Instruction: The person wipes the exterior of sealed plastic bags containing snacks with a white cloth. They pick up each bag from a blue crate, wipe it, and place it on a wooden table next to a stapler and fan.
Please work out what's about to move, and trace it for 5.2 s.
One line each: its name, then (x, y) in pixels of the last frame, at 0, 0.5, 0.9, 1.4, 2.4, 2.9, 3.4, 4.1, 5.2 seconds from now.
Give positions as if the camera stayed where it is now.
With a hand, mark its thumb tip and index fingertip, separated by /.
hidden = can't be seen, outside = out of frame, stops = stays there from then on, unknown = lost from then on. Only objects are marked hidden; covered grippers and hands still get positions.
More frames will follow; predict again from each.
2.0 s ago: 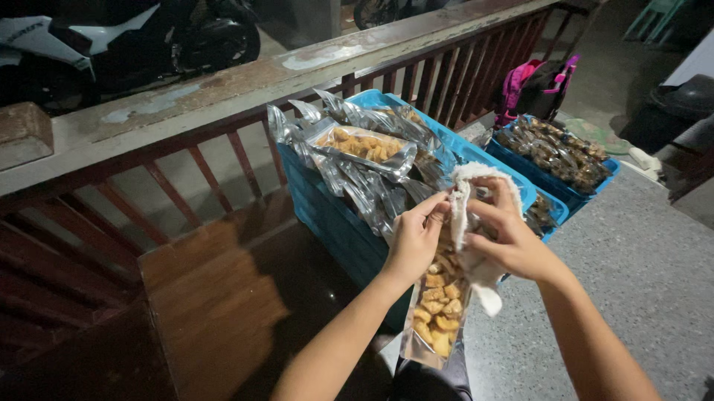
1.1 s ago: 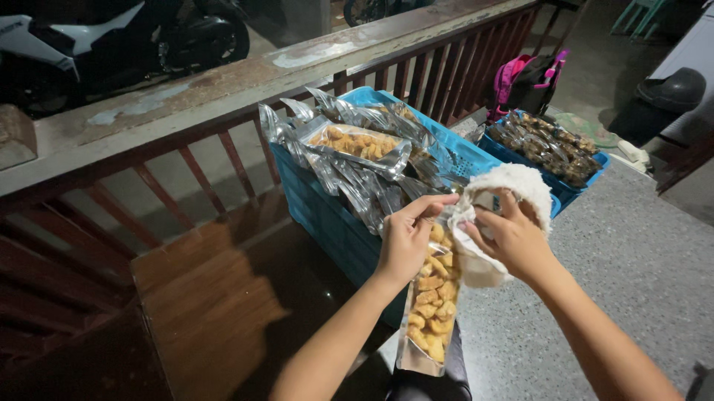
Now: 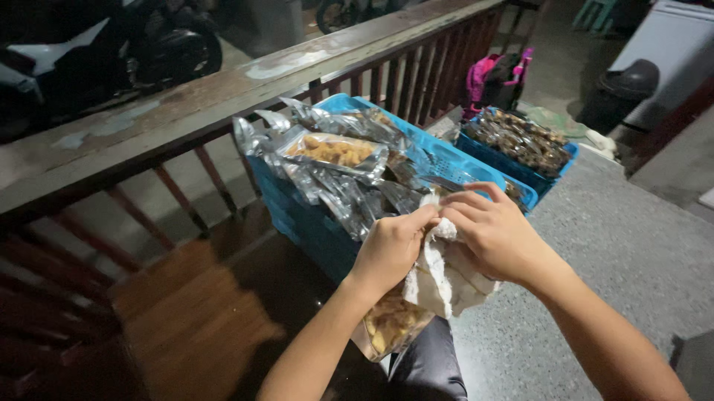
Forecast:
white cloth: (448, 267) (470, 278) (457, 285) (460, 281) (354, 316) (363, 348) (332, 380) (313, 355) (297, 331)
clear snack bag: (396, 312) (403, 284) (387, 317) (389, 322) (267, 358) outside outside outside outside
left hand: (425, 224)/(435, 212) (410, 219)/(423, 211) (415, 230)/(428, 226) (397, 219)/(400, 218) (312, 315)/(321, 281) (285, 374)/(280, 298) (299, 383)/(254, 336) (247, 384)/(198, 337) (210, 350)/(194, 324)
right hand: (453, 248)/(439, 218) (476, 255)/(468, 235) (450, 263)/(441, 233) (484, 254)/(477, 245) (338, 363)/(348, 295) (306, 371)/(336, 298) (294, 369)/(297, 318) (303, 394)/(315, 328) (314, 335)/(301, 311)

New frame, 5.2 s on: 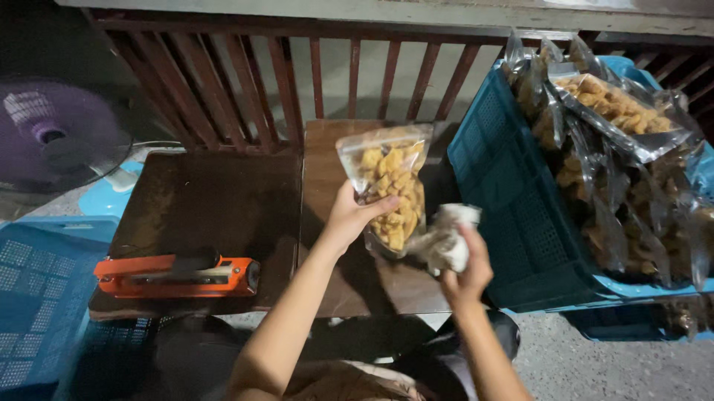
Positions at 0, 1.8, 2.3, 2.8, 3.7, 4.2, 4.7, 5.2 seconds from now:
white cloth: (448, 239) hidden hidden hidden (581, 279) outside (653, 221) (526, 283)
clear snack bag: (390, 189) (142, 153) (137, 156) (141, 156) (149, 154) stops
clear snack bag: (614, 106) (614, 106) (614, 106) (614, 106) (562, 111) (554, 102) (511, 252) (406, 327)
left hand: (395, 201)/(385, 177) (148, 156)/(126, 150) (146, 158)/(120, 149) (163, 172)/(132, 170) (582, 106)/(577, 82) (604, 133)/(587, 95) (471, 358)/(509, 273) (422, 257)/(423, 253)

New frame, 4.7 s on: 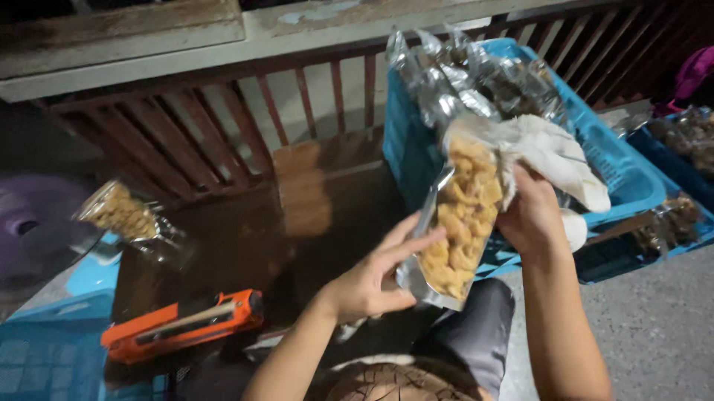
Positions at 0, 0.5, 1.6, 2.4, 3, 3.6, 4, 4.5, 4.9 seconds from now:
white cloth: (547, 162) (465, 238) (474, 277) (432, 278) (431, 263) (450, 274) (415, 277) (408, 308) (409, 264)
clear snack bag: (460, 217) (385, 310) (395, 358) (403, 367) (400, 355) (376, 330) (356, 339) (328, 293) (352, 295)
left hand: (414, 303)/(434, 228) (364, 233)/(367, 230) (394, 282)/(395, 283) (381, 289)/(385, 289) (376, 285)/(383, 278) (365, 263)/(368, 256) (361, 255)/(367, 254) (285, 235)/(290, 240) (305, 234)/(311, 239)
right hand: (514, 162)/(498, 145) (435, 253)/(433, 238) (457, 252)/(440, 235) (401, 285)/(382, 259) (421, 273)/(404, 237) (409, 255)/(401, 223) (381, 251)/(371, 223) (432, 271)/(429, 262) (426, 226)/(411, 211)

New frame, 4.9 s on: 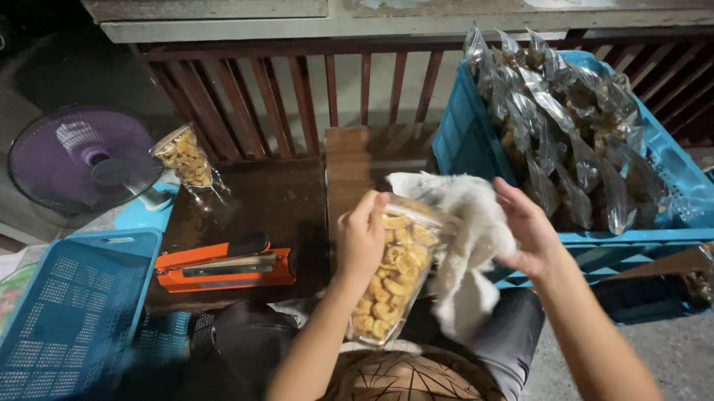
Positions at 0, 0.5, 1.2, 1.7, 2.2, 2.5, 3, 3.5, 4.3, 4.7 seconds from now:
white cloth: (466, 243) (448, 255) (414, 229) (412, 190) (434, 258) (423, 245) (411, 216) (389, 252) (304, 213) (299, 204)
clear snack bag: (396, 271) (399, 253) (405, 190) (393, 171) (394, 198) (403, 185) (388, 180) (327, 177) (208, 169) (215, 159)
left hand: (382, 193)/(383, 201) (400, 184)/(403, 183) (382, 188)/(401, 183) (404, 209)/(394, 187) (369, 187)/(371, 173) (365, 194)/(403, 191) (395, 212)/(401, 195) (317, 178)/(326, 159) (211, 172)/(198, 160) (226, 178)/(222, 184)
right hand: (491, 208)/(476, 195) (446, 215)/(435, 203) (424, 265)/(402, 230) (400, 214)/(424, 177) (433, 244)/(431, 226) (387, 291)/(401, 237) (395, 214)/(423, 186) (374, 208)/(371, 182) (300, 208)/(287, 182) (316, 206)/(299, 190)

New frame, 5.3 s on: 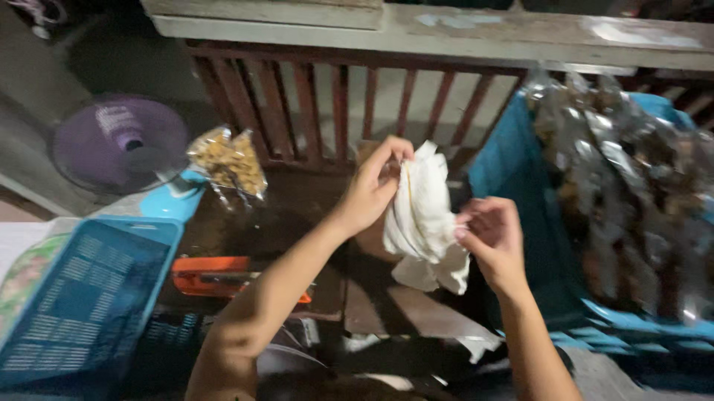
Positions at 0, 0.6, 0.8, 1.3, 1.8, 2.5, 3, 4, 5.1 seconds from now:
white cloth: (424, 221) (499, 234) (495, 241) outside outside (570, 393) (579, 377) outside (480, 400)
clear snack bag: hidden hidden hidden hidden outside (509, 369) outside outside outside
left hand: (400, 178)/(411, 159) (505, 170)/(530, 161) (482, 155)/(529, 151) (660, 221)/(680, 210) outside (554, 283)/(562, 272) (495, 313)/(491, 319) (475, 335)/(498, 331) (477, 336)/(479, 320)
right hand: (457, 234)/(476, 211) (532, 259)/(490, 239) (519, 309)/(519, 291) outside outside (584, 325)/(582, 301) (605, 369)/(605, 336) (530, 376)/(524, 344) (503, 345)/(492, 314)

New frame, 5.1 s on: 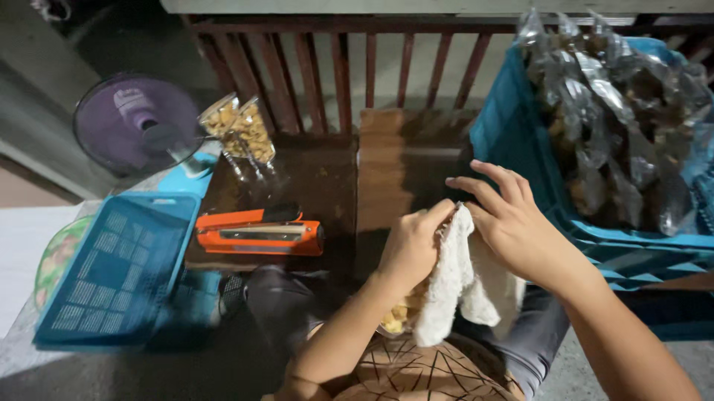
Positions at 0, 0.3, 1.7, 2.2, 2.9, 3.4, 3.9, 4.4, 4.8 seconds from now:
white cloth: (460, 276) (444, 280) (439, 235) (419, 229) (429, 248) (405, 259) (377, 206) (335, 197) (324, 185)
clear snack bag: (404, 303) (402, 274) (430, 180) (429, 182) (421, 178) (389, 181) (356, 162) (303, 147) (287, 142)
left hand: (455, 225)/(456, 211) (407, 208)/(421, 199) (415, 195)/(433, 182) (389, 216)/(434, 206) (420, 208)/(412, 178) (360, 181)/(355, 168) (361, 181)/(350, 169) (292, 143)/(293, 136) (270, 150)/(244, 152)
right hand: (478, 232)/(467, 205) (477, 240)/(462, 215) (409, 244)/(438, 195) (401, 241)/(414, 206) (423, 215)/(447, 176) (411, 246)/(411, 222) (361, 191)/(372, 155) (324, 166)/(332, 149) (288, 147)/(292, 133)

